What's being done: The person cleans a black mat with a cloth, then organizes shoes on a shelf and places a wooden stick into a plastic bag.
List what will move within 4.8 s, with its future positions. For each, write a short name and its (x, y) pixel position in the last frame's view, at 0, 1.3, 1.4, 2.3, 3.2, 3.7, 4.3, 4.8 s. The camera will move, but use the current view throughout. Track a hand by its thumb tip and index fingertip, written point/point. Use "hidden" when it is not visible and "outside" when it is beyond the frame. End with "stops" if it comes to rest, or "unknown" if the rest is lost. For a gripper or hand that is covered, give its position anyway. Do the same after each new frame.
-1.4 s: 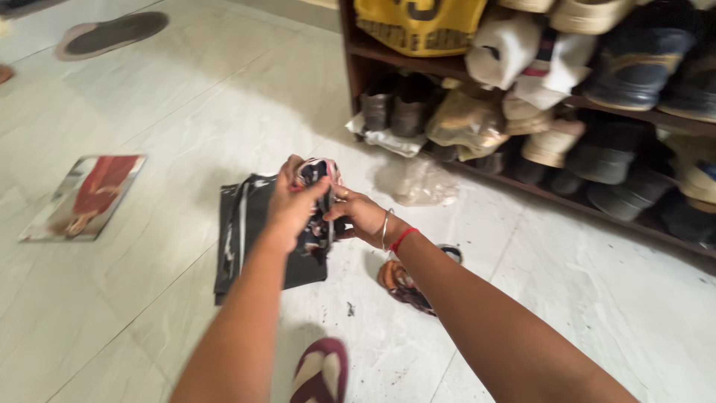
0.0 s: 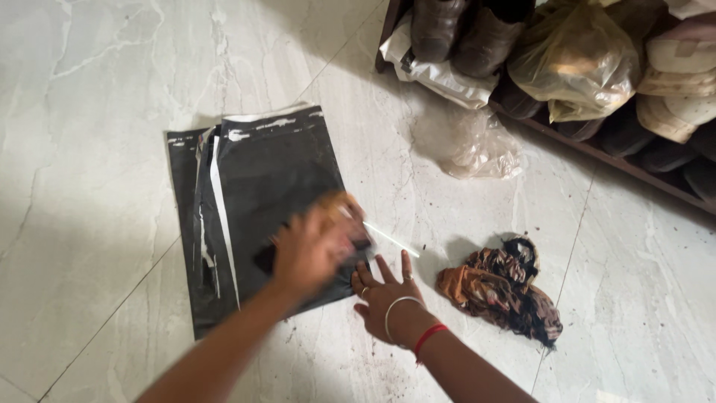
black plastic mat: (260, 213) (269, 228) (269, 228) (274, 226) (265, 227) (259, 221) (263, 222) (264, 226)
striped patterned cleaning cloth: (330, 229) (344, 300) (337, 242) (244, 285) (304, 263) (303, 219) (285, 206) (309, 168)
left hand: (346, 249)/(355, 223) (355, 301)/(383, 274) (347, 257)/(361, 230) (230, 304)/(258, 276) (288, 280)/(310, 253) (300, 235)/(289, 221) (275, 229)/(302, 215) (289, 192)/(322, 185)
right hand: (360, 306)/(356, 275) (390, 297)/(382, 248) (409, 295)/(381, 240) (343, 292)/(340, 234) (326, 304)/(344, 250) (320, 307)/(329, 263) (321, 306)/(331, 233) (317, 314)/(327, 229)

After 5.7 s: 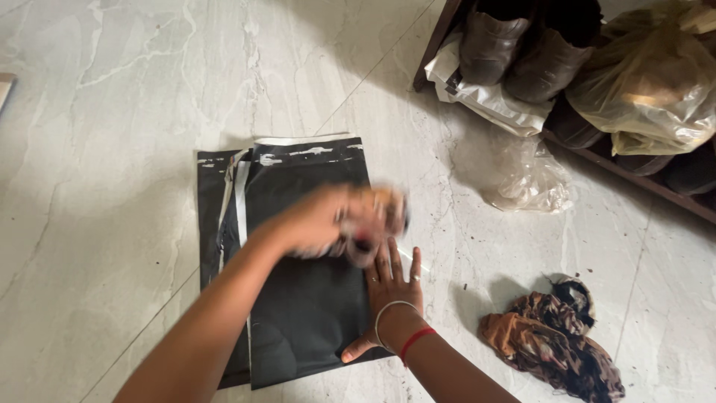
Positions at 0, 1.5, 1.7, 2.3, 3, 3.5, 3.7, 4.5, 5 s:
black plastic mat: (296, 266) (292, 249) (285, 251) (273, 240) (280, 239) (278, 239) (282, 238) (320, 265) (312, 260)
striped patterned cleaning cloth: (364, 224) (240, 122) (305, 191) (246, 141) (122, 143) (227, 231) (247, 216) (192, 248) (264, 249)
left hand: (355, 234)/(372, 222) (242, 144)/(254, 124) (281, 181)/(297, 158) (245, 162)/(267, 140) (149, 167)/(122, 129) (218, 222)/(216, 212) (233, 210)/(228, 201) (105, 240)/(134, 227) (313, 261)/(312, 234)
right hand: (350, 367)/(373, 255) (301, 319)/(324, 206) (299, 318)/(322, 226) (291, 311)/(315, 208) (290, 311)/(313, 205) (291, 310)/(314, 204) (292, 307)/(313, 207) (332, 265)/(315, 270) (331, 274)/(311, 281)

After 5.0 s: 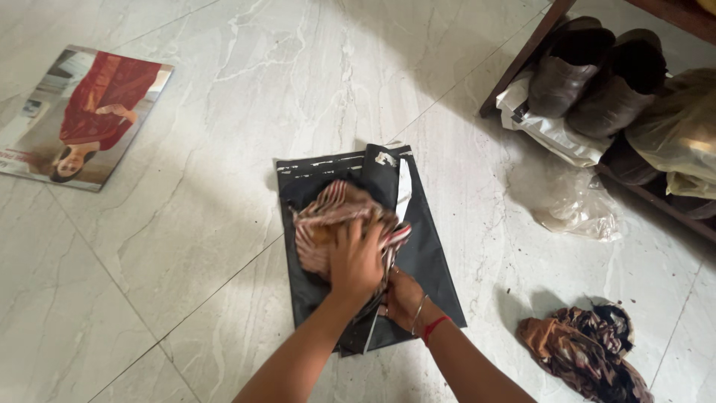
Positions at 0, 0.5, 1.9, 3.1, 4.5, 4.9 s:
black plastic mat: (371, 251) (378, 246) (366, 242) (381, 230) (448, 282) (476, 230)
striped patterned cleaning cloth: (341, 229) (318, 189) (272, 313) (313, 299) (546, 170) outside
left hand: (380, 247)/(382, 224) (334, 183)/(333, 169) (248, 304)/(248, 281) (305, 254)/(306, 246) (575, 180)/outside outside
right hand: (386, 265)/(368, 269) (390, 254)/(376, 263) (427, 287)/(441, 273) (463, 204)/(406, 203) (507, 153)/(467, 139) (587, 168)/(559, 154)

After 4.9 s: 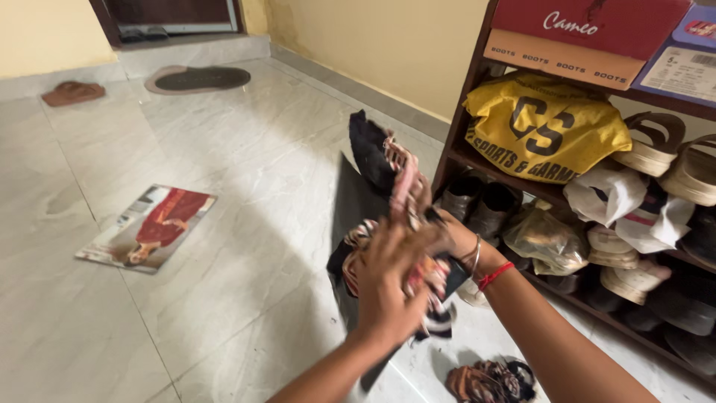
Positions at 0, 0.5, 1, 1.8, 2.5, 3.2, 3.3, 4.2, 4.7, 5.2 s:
black plastic mat: (375, 269) (428, 306) (418, 286) (406, 308) (463, 280) (477, 243) (477, 249) (465, 244) (464, 275) (486, 325)
striped patterned cleaning cloth: (392, 224) (415, 200) (411, 202) (417, 204) (425, 226) (386, 272) (389, 261) (371, 218) (488, 253) (452, 225)
left hand: (422, 277)/(429, 230) (407, 208)/(396, 173) (422, 199)/(418, 171) (424, 181)/(432, 151) (431, 236)/(417, 204) (400, 250)/(395, 234) (381, 239)/(384, 227) (365, 209)/(367, 193) (512, 274)/(501, 232) (479, 239)/(476, 198)
right hand: (420, 232)/(409, 226) (442, 203)/(414, 208) (428, 221)/(419, 192) (421, 250)/(413, 229) (471, 233)/(463, 211) (511, 198)/(503, 189) (515, 197)/(506, 188) (535, 190)/(503, 202) (495, 222)/(476, 227) (482, 199)/(452, 218)

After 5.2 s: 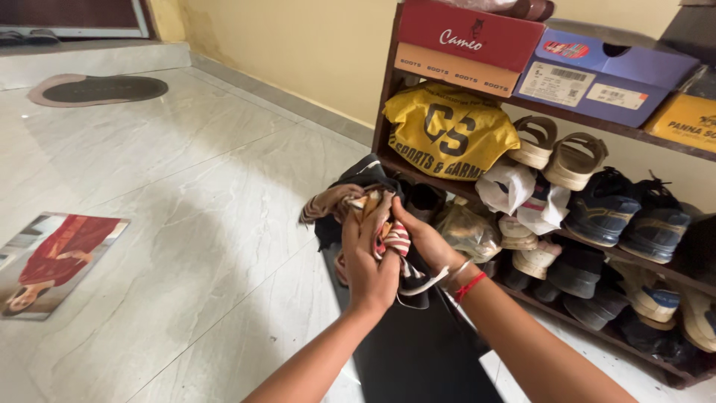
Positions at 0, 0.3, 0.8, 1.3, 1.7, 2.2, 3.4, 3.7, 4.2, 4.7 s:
black plastic mat: (408, 313) (377, 292) (361, 307) (361, 282) (378, 283) (403, 277) (406, 257) (395, 277) (361, 285) (349, 251)
striped patterned cleaning cloth: (367, 224) (344, 198) (333, 192) (267, 172) (296, 197) (341, 217) (335, 276) (241, 291) (192, 363) (192, 363)
left hand: (393, 234)/(386, 196) (365, 184)/(354, 150) (335, 172)/(331, 152) (270, 152)/(253, 131) (325, 204)/(316, 194) (335, 192)/(340, 174) (329, 246)/(323, 235) (246, 274)/(234, 260) (245, 284)/(202, 265) (377, 288)/(330, 214)
right hand: (396, 196)/(370, 217) (388, 210)/(366, 211) (387, 228)/(362, 227) (406, 204)/(387, 219) (408, 199)/(387, 215) (427, 179)/(408, 186) (434, 173)/(411, 178) (426, 186)/(406, 196) (383, 202)/(363, 214) (377, 187)/(358, 191)

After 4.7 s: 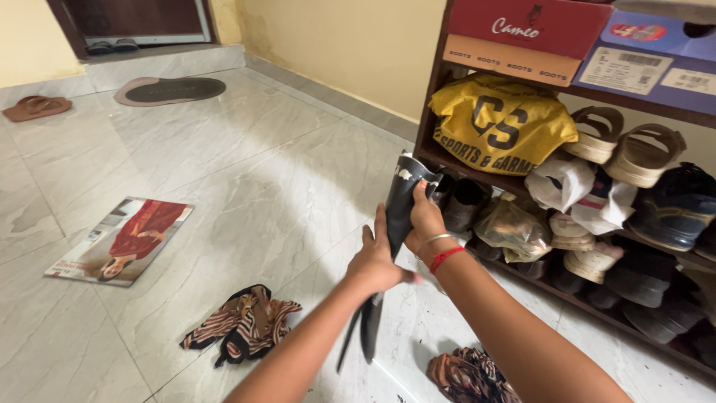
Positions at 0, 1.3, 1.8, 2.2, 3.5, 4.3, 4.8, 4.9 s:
black plastic mat: (392, 241) (518, 311) (566, 360) (592, 373) (674, 379) outside outside outside
left hand: (418, 278)/(376, 204) (481, 277)/(472, 274) (508, 310)/(504, 308) (530, 315)/(524, 316) (661, 336)/(669, 324) outside outside outside
right hand: (422, 180)/(403, 183) (598, 344)/(586, 325) (694, 401)/(669, 399) (691, 397)/(660, 397) outside outside outside outside

